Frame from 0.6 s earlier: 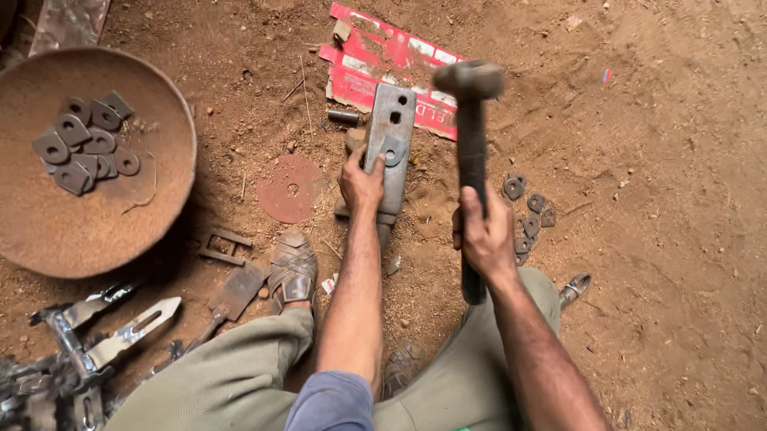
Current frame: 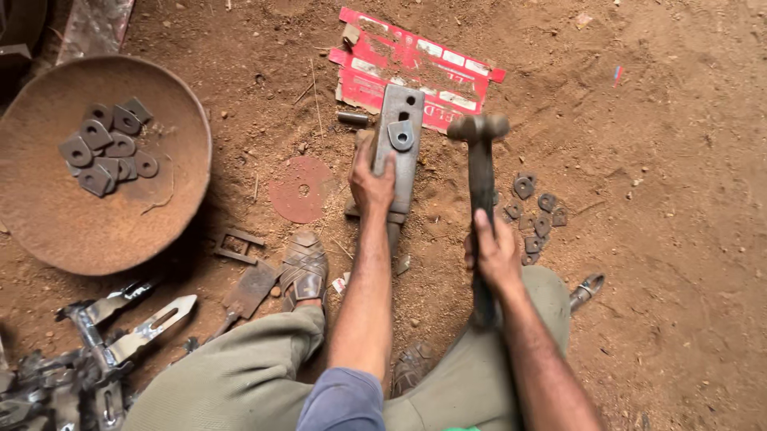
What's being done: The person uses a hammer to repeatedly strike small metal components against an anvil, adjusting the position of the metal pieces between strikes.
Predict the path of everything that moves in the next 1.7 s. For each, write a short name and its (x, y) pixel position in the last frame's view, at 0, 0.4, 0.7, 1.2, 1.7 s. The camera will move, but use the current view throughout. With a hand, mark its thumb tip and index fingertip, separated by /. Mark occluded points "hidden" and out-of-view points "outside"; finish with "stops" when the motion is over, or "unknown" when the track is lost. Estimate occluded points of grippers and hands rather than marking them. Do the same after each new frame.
ball-peen hammer: (482, 206) (465, 243) (470, 247) (445, 273) (439, 274)
small metal plate with hole: (401, 135) (406, 141) (409, 145) (411, 155) (411, 156)
left hand: (392, 154)/(370, 136) (402, 135)/(394, 130) (371, 134)/(380, 140) (388, 154)/(384, 140) (406, 161)/(399, 162)
right hand: (479, 214)/(472, 233) (462, 249)/(457, 266) (467, 249)/(462, 265) (440, 279)/(451, 268) (437, 284)/(449, 267)

